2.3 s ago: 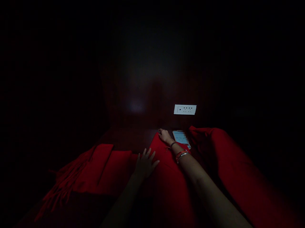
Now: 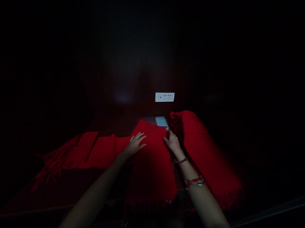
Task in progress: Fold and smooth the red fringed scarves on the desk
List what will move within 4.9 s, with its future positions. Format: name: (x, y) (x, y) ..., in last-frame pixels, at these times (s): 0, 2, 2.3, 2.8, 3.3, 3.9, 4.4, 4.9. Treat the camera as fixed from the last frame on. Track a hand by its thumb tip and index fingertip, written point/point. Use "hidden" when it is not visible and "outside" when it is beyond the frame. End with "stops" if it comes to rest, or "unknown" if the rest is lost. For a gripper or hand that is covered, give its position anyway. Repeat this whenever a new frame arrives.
red fringed scarf: (136, 155) (129, 150) (132, 150) (128, 155) (132, 154) (135, 153) (139, 151) (135, 151)
left hand: (145, 144)/(145, 136) (126, 138)/(121, 133) (125, 140)/(121, 135) (94, 149)/(98, 143) (139, 153)/(139, 142) (146, 144)/(145, 136) (151, 136)/(152, 130) (140, 144)/(143, 138)
right hand: (164, 139)/(168, 132) (143, 136)/(141, 134) (156, 132)/(155, 125) (166, 145)/(171, 134) (168, 162)/(159, 164) (166, 144)/(166, 139) (173, 139)/(170, 133) (174, 164)/(165, 156)

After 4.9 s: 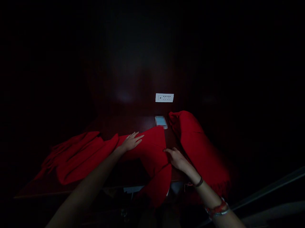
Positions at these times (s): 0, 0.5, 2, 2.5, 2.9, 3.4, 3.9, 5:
red fringed scarf: (136, 147) (134, 147) (134, 146) (134, 144) (133, 143) (133, 147) (126, 151) (124, 154)
left hand: (141, 141)/(144, 136) (149, 159)/(150, 147) (148, 166)/(154, 152) (147, 147)/(144, 139) (147, 144)/(146, 137) (142, 139)/(141, 133) (122, 132)/(123, 130) (132, 137)/(135, 132)
right hand: (172, 158)/(164, 152) (171, 160)/(164, 145) (181, 172)/(167, 153) (163, 140)/(165, 133) (164, 134)/(166, 128) (168, 130)/(168, 124) unknown

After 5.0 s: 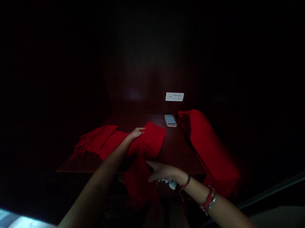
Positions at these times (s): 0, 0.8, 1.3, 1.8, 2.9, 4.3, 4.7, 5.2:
red fringed scarf: (137, 146) (142, 147) (143, 146) stops
left hand: (143, 133)/(145, 128) (145, 136)/(146, 129) (150, 134)/(148, 126) (151, 142)/(144, 127) (152, 137)/(151, 131) (152, 138)/(149, 130) (151, 136)/(151, 130) (150, 135)/(150, 129)
right hand: (149, 183)/(139, 169) (160, 148)/(159, 148) (169, 137)/(167, 130) (152, 123)/(153, 124) (154, 116)/(154, 115) (168, 145)/(167, 138) (170, 140)/(168, 139) (164, 136)/(164, 136)

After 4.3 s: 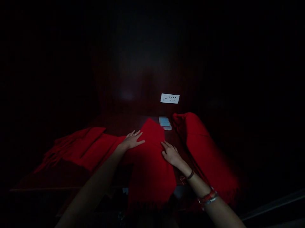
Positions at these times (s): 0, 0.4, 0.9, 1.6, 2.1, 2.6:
right hand: (163, 151)/(161, 142) (165, 144)/(162, 143) (159, 140)/(158, 140) (149, 120)/(149, 121) (152, 118)/(150, 118) (146, 130)/(148, 126)

